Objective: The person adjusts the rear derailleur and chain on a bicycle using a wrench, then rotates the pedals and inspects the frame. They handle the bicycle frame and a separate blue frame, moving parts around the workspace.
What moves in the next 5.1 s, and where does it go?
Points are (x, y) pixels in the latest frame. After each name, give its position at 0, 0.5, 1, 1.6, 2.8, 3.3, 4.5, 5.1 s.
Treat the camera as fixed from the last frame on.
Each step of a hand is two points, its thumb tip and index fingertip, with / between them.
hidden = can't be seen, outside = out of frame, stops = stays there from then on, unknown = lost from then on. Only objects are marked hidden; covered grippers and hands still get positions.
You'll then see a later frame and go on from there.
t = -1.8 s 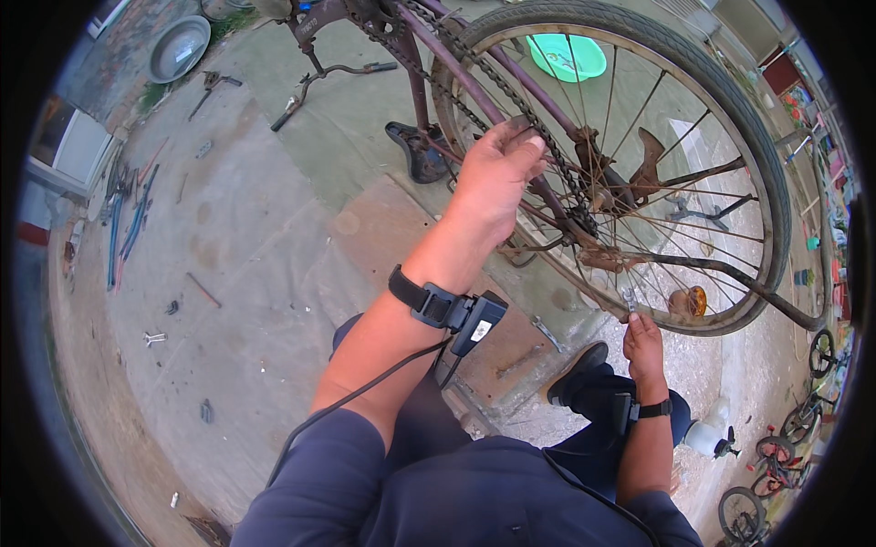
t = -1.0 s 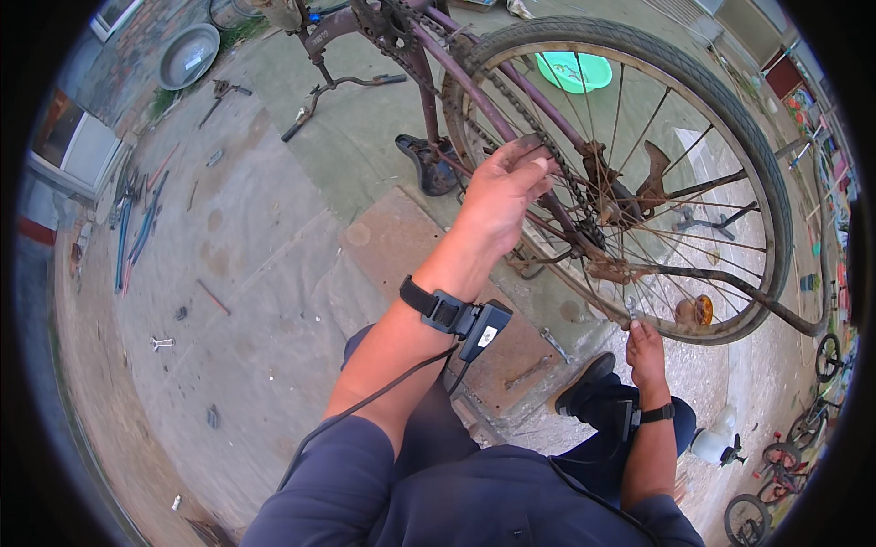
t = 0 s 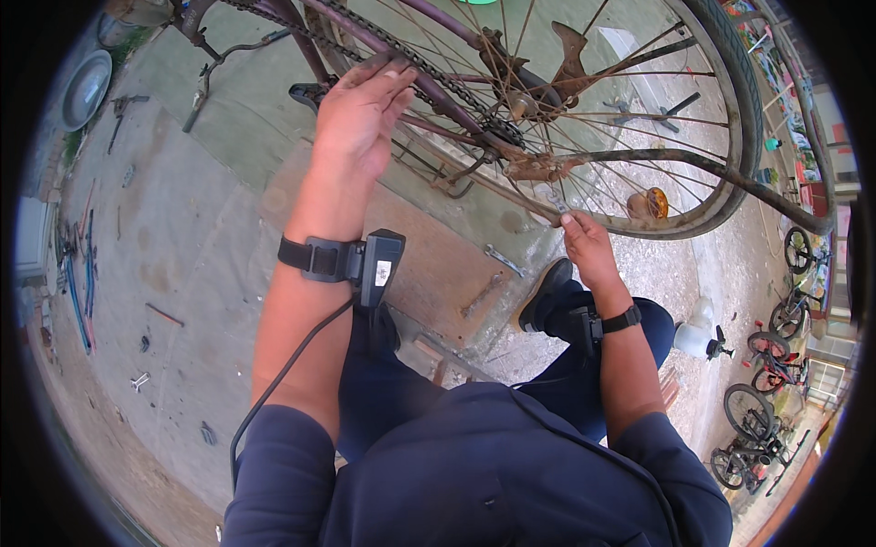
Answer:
small open-end wrench: (561, 206) (531, 183) (524, 177) (525, 176) (540, 183) (527, 176) (533, 180) (525, 177)
left hand: (392, 72)/(389, 59) (355, 89)/(359, 79) (342, 91)/(342, 76) (348, 90)/(349, 77) (350, 89)/(352, 75) (355, 91)/(354, 79) (356, 94)/(358, 81) (360, 97)/(362, 85)
right hand: (563, 215)/(558, 223) (530, 189)/(523, 194) (533, 184)/(525, 189) (524, 187)/(523, 188) (543, 190)/(536, 203) (527, 185)/(527, 189) (534, 186)/(526, 196) (523, 186)/(523, 192)

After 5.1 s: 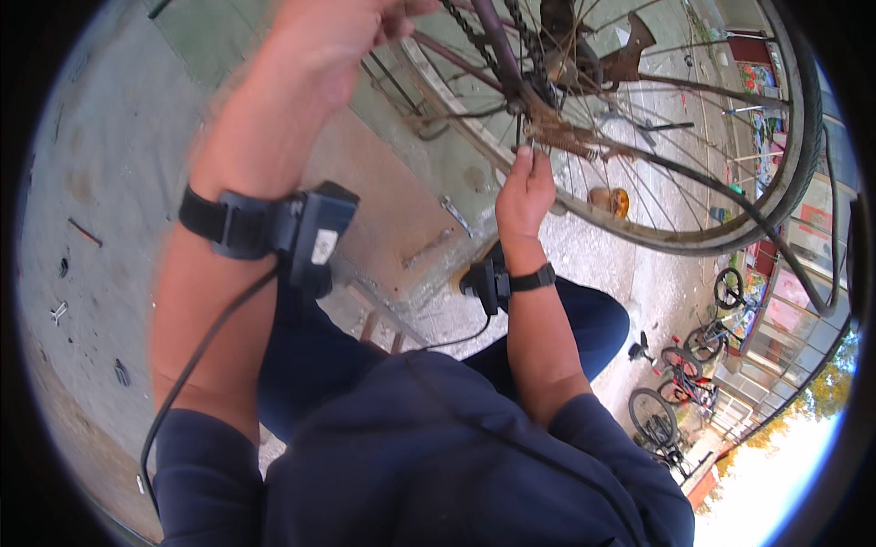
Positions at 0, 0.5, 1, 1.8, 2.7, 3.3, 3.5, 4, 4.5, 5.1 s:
small open-end wrench: (528, 141) (527, 146) (530, 158) (510, 185) (438, 229) (414, 243) (410, 245) (413, 229) stops
large silver open-end wrench: (456, 216) (456, 216) (456, 216) (456, 216) (456, 216) (456, 216) (456, 216) (450, 211) (447, 212) (443, 197)
left hand: outside outside outside (383, 20)/(379, 10) outside outside outside outside outside (410, 127)/(404, 120)
right hand: (524, 150)/(519, 156) (518, 153)/(512, 163) (537, 153)/(523, 168) (509, 197)/(500, 210) (444, 236)/(441, 236) (424, 250)/(420, 247) (421, 250)/(416, 246) (448, 224)/(443, 218) (437, 226)/(441, 222) (470, 168)/(446, 160)

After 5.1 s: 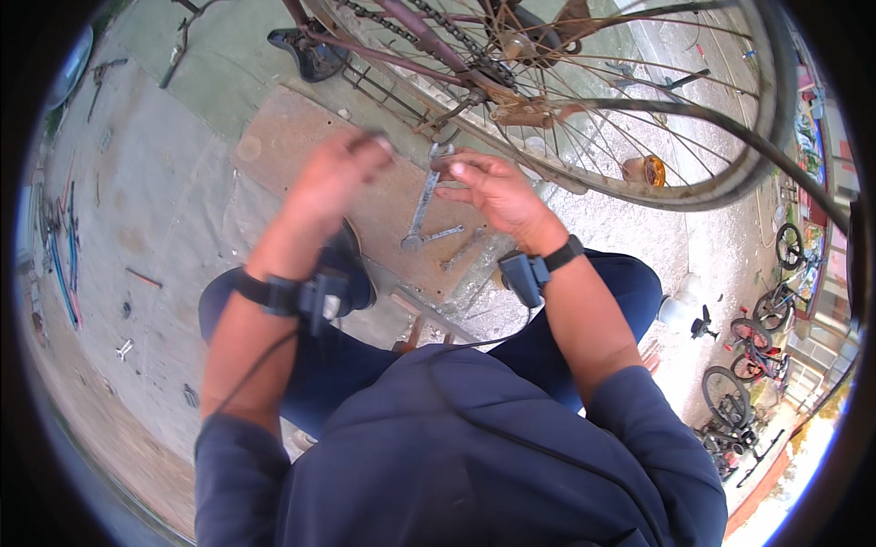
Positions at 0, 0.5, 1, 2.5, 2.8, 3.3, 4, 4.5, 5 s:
large silver open-end wrench: (427, 197) (510, 237) (526, 241) (653, 384) (653, 386) (641, 379) (629, 386) (621, 377) (629, 368)
left hand: (387, 142)/(387, 136) (476, 261)/(485, 254) (481, 264)/(490, 253) (522, 358)/(534, 304) (528, 361)/(536, 314) (521, 365)/(532, 321) (523, 361)/(524, 326) (511, 354)/(520, 312) (516, 356)/(526, 321)
right hand: (456, 165)/(437, 162) (545, 188)/(529, 174) (554, 182)/(539, 167) (625, 272)/(581, 276) (622, 270)/(581, 266) (631, 265)/(560, 229) (617, 252)/(559, 258) (605, 265)/(548, 236) (687, 204)/(555, 224)

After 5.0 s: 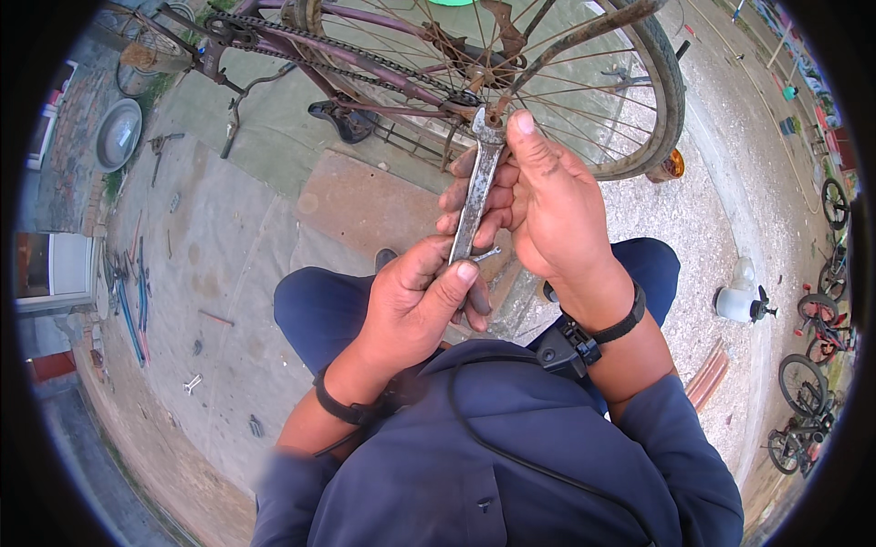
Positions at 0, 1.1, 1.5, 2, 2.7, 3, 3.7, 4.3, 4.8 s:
large silver open-end wrench: (476, 196) (386, 137) (393, 123) (400, 120) (403, 121) (391, 119) (437, 106) (394, 120) (408, 109)
left hand: (466, 265)/(485, 250) (361, 128)/(381, 137) (358, 110)/(374, 122) (372, 102)/(384, 116) (414, 107)/(411, 116) (370, 101)/(382, 118) (444, 100)/(437, 111) (369, 103)/(380, 118) (397, 92)/(400, 105)
right hand: (531, 106)/(460, 160) (636, 142)/(632, 133) (656, 89)/(688, 69) (647, 94)/(670, 84) (647, 91)/(667, 82) stops

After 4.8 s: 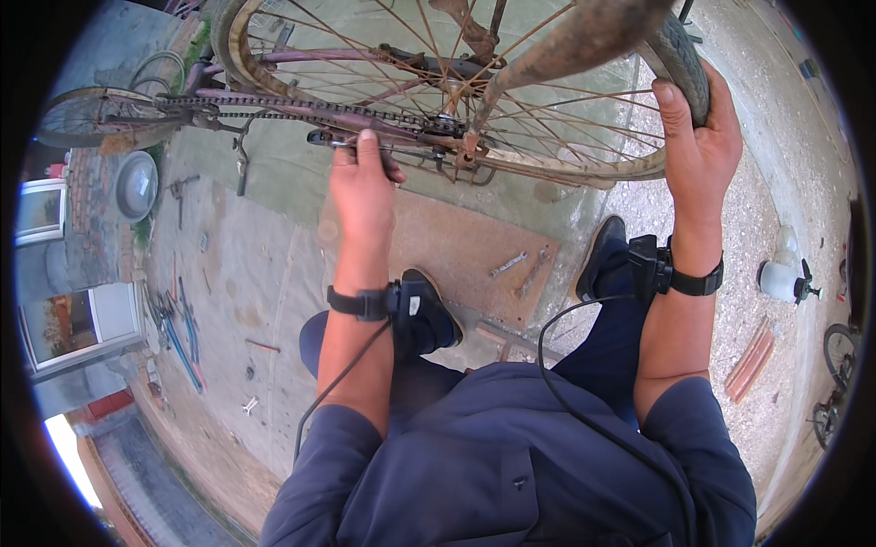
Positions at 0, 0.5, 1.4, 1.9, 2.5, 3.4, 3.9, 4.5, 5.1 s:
large silver open-end wrench: (383, 148) (367, 161) (397, 141) (371, 149) (382, 147) (376, 148) (410, 236) (462, 289) (734, 357)
left hand: (366, 132)/(375, 145) (340, 145)/(354, 158) (393, 127)/(394, 143) (341, 133)/(357, 147) (356, 132)/(366, 146) (352, 134)/(364, 147) (416, 227)/(418, 231) (478, 302)/(480, 292) (723, 392)/(733, 350)
right hand: (651, 82)/(681, 57) (655, 83)/(685, 59) (646, 80)/(676, 57) (649, 80)/(682, 56) (649, 81)/(681, 59) (645, 79)/(675, 53) (653, 72)/(675, 50) (629, 144)/(642, 92) (759, 284)/(734, 289)

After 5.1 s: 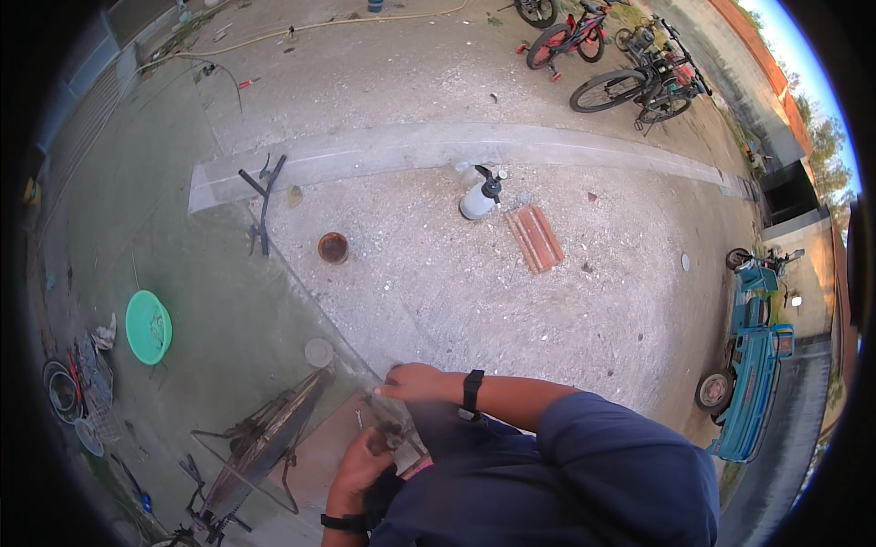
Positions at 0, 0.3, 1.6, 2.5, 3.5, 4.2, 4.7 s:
large silver open-end wrench: (390, 438) (412, 418) (280, 336) (256, 366) (236, 418) (244, 425) (244, 426)
left hand: (391, 457)/(392, 431) (411, 436)/(407, 403) (369, 491)/(366, 484) (313, 524)/(317, 506) (321, 511)/(324, 506) (314, 506)/(316, 505) (314, 502)/(319, 502)
right hand: (378, 398)/(388, 385) (377, 390)/(380, 402) (282, 333)/(294, 336) (259, 366)/(264, 364) (230, 413)/(234, 413) (235, 433)/(238, 426) (234, 437)/(240, 431)

